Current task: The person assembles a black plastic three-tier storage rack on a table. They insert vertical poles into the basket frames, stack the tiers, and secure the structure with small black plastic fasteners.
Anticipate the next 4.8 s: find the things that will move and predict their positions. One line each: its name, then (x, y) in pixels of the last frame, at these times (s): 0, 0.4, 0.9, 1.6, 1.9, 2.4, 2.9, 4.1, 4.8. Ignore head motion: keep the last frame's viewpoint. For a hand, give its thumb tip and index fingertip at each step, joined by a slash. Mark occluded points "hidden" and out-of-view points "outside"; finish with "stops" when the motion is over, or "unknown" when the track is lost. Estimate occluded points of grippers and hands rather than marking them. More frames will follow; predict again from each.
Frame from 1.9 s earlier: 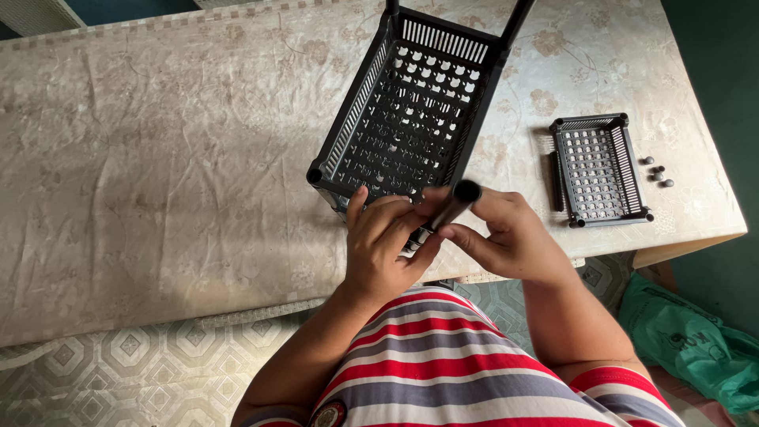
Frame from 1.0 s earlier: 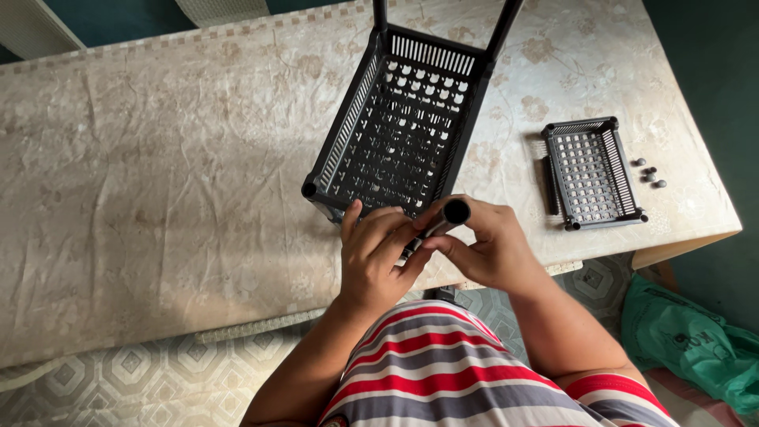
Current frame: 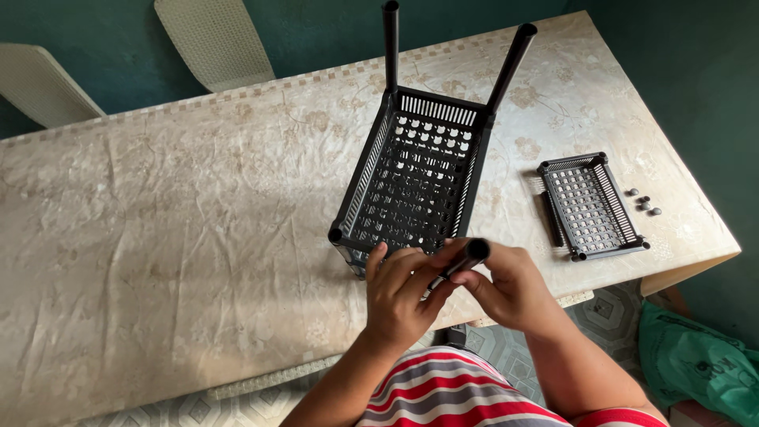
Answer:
black plastic tiered rack: (415, 184) (414, 181) (420, 185) (397, 228) (397, 228) (397, 228) (397, 228) (335, 245) (345, 246)
black plastic pole: (463, 261) (464, 258) (472, 262) (431, 319) (431, 319) (431, 319) (431, 319) (423, 241) (456, 273)
black plastic pole: (551, 219) (551, 219) (551, 219) (551, 219) (551, 219) (532, 259) (512, 292) (448, 280) (413, 317)
left hand: (455, 276)/(442, 264) (456, 275)/(442, 262) (454, 281)/(443, 259) (493, 301)/(499, 289) (497, 293)/(498, 279) (491, 277)/(490, 275) (498, 295)/(492, 280) (384, 342)/(374, 330) (409, 344)/(383, 323)
right hand: (454, 275)/(450, 252) (464, 271)/(454, 245) (441, 268)/(447, 250) (520, 271)/(531, 256) (510, 284)/(530, 263) (503, 284)/(507, 274) (495, 293)/(494, 278) (455, 266)/(448, 261) (408, 320)/(404, 290)

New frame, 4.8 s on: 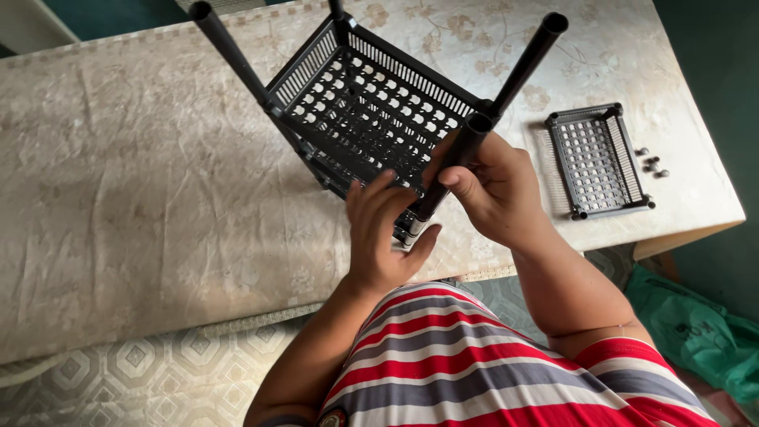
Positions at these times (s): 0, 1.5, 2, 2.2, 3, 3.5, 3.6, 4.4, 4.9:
black plastic tiered rack: (374, 125) (379, 129) (383, 126) (383, 126) (387, 124) (388, 129) (388, 130) (331, 163) (301, 198)
black plastic pole: (524, 68) (533, 75) (538, 79) (538, 78) (545, 73) (540, 76) (536, 78) (478, 122) (405, 227)
black plastic pole: (453, 166) (448, 186) (447, 194) (443, 199) (452, 199) (449, 199) (449, 193) (457, 133) (430, 210)
left hand: (434, 227)/(410, 199) (435, 216)/(426, 203) (436, 220)/(427, 207) (438, 220)/(426, 203) (437, 222)/(427, 207) (434, 221)/(427, 206) (434, 222)/(428, 199) (357, 233)/(366, 196) (333, 252)/(365, 224)
right hand: (444, 177)/(439, 156) (417, 213)/(429, 185) (419, 216)/(442, 182) (434, 230)/(432, 183) (425, 220)/(439, 194) (414, 213)/(434, 190) (415, 210)/(431, 189) (441, 193)/(439, 174) (384, 259)/(379, 258)

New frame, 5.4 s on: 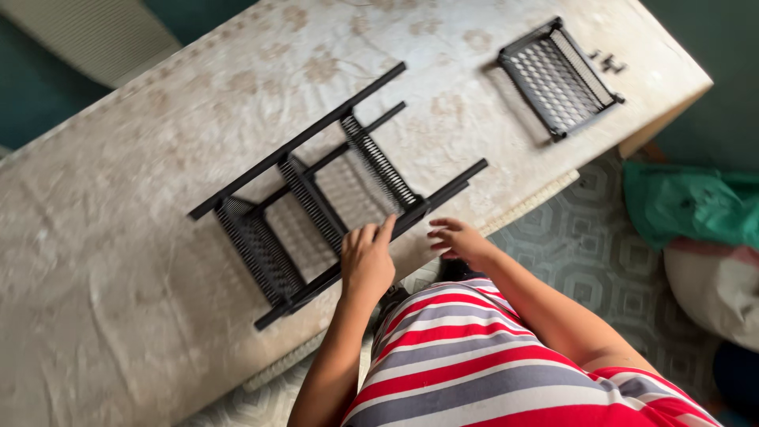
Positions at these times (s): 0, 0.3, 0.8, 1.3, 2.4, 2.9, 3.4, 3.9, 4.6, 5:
black plastic tiered rack: (318, 208) (324, 213) (349, 200) (352, 201) (336, 222) stops
black plastic pole: (457, 184) (450, 199) (464, 196) (466, 201) (469, 210) (472, 207) (470, 210) stops
black plastic basket tray: (557, 81) (557, 81) (573, 86) (523, 101) (477, 118) (479, 120) (470, 125) (463, 129) stops
left hand: (380, 247)/(391, 216) (425, 229)/(426, 201) (480, 193)/(482, 177) (481, 196)/(480, 181) (470, 220)/(459, 206) (468, 218)/(461, 207) (468, 220)/(461, 208) (472, 216)/(457, 205) (472, 219)/(458, 209) (477, 213)/(465, 203)
right hand: (437, 231)/(430, 224) (505, 181)/(506, 170) (539, 144)/(541, 131) (527, 150)/(519, 142) (488, 153)/(476, 147) (494, 156)/(482, 150) (481, 159)/(468, 154) (472, 168)/(458, 160) stops

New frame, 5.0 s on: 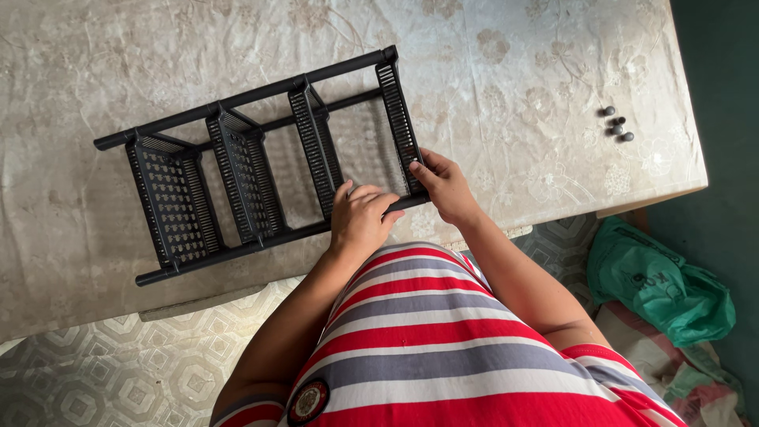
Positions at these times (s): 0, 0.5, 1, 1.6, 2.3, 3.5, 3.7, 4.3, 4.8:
black plastic tiered rack: (253, 177) (253, 177) (254, 177) (254, 176) (252, 180) (254, 177) (253, 176) (255, 164) (253, 158)
black plastic basket tray: (400, 126) (403, 125) (402, 126) (402, 126) (407, 131) (409, 131) (408, 131) (415, 147) (414, 151)
left hand: (403, 212)/(396, 198) (404, 216)/(395, 200) (403, 218)/(393, 202) (405, 213)/(391, 189) (402, 213)/(390, 206) (372, 159)/(368, 132) (342, 94)/(338, 72) (359, 80)/(348, 70) (362, 77)/(350, 73)
right hand: (413, 164)/(403, 152) (423, 156)/(405, 155) (421, 159)/(404, 154) (422, 158)/(406, 154) (423, 155)/(406, 155) (432, 140)/(417, 136) (423, 102)/(415, 94) (403, 71)/(403, 58) (402, 73)/(404, 59)

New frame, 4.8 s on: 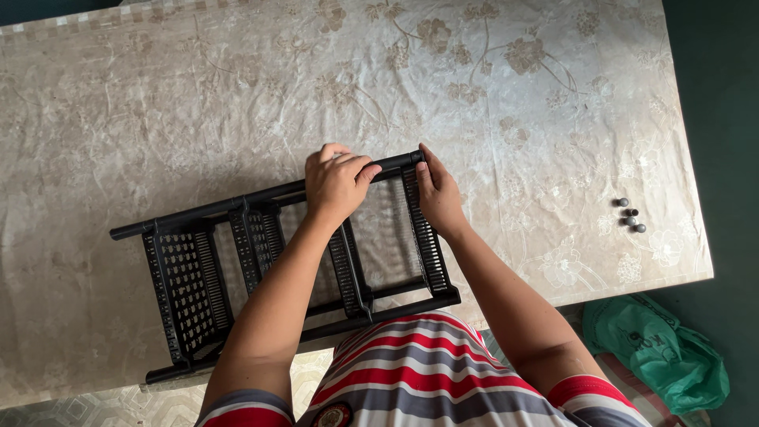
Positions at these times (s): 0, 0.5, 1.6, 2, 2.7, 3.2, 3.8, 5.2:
black plastic tiered rack: (270, 259) (270, 262) (271, 268) (278, 274) (284, 293) (276, 290) (289, 278) (287, 277)
black plastic pole: (397, 288) (398, 290) (398, 297) (398, 295) (403, 250) (407, 262) (411, 246) (408, 249)
black plastic basket tray: (427, 231) (427, 231) (426, 234) (430, 230) (460, 244) (453, 241) stops
left hand: (382, 168)/(370, 161) (383, 172)/(370, 163) (377, 176)/(374, 148) (304, 190)/(305, 172) (328, 326)/(337, 313) (391, 257)/(394, 230) (423, 207)/(417, 191) (427, 203)/(412, 190)
right hand: (421, 165)/(422, 147) (419, 165)/(423, 146) (410, 171)/(424, 146) (417, 186)/(425, 175) (454, 305)/(448, 295) (483, 239)/(490, 205) (470, 227)/(475, 191) (465, 224)/(472, 189)

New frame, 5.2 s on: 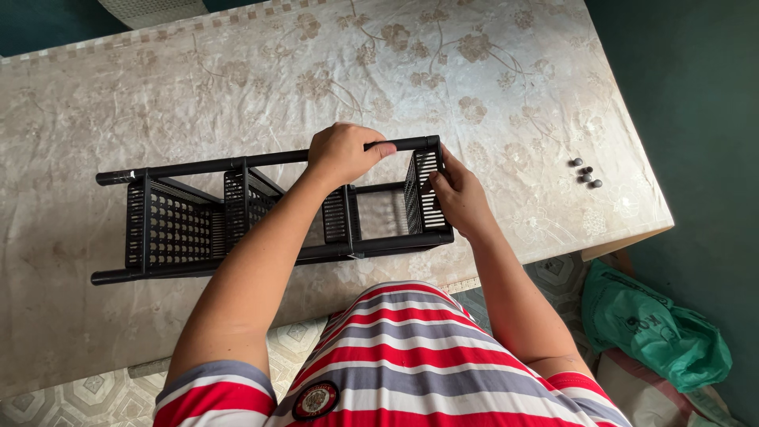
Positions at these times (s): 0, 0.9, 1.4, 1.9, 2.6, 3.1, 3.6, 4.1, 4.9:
black plastic tiered rack: (270, 216) (269, 219) (267, 218) (267, 219) (266, 220) (272, 221) (279, 221) (262, 174) (283, 248)
black plastic pole: (379, 187) (379, 188) (379, 186) (378, 184) (377, 189) (379, 192) (383, 194) (376, 80) (372, 157)
black plastic pole: (397, 250) hidden hidden hidden hidden (397, 254) (397, 257) (371, 141) (369, 180)
black plastic basket tray: (427, 191) (428, 194) (426, 194) (427, 195) (425, 195) (426, 193) (428, 194) (426, 155) (422, 214)
left hand: (394, 152)/(382, 147) (396, 144)/(378, 158) (391, 151)/(381, 146) (396, 154)/(381, 151) (395, 155)/(384, 153) (362, 126)/(368, 107) (311, 160)/(307, 157) (312, 215)/(310, 203) (350, 280)/(345, 265)
right hand: (432, 172)/(435, 143) (432, 172)/(438, 142) (432, 176)/(439, 143) (433, 177)/(439, 140) (433, 180)/(440, 141) (436, 178)/(440, 141) (437, 181)/(440, 142) (439, 216)/(437, 207) (464, 265)/(446, 241)

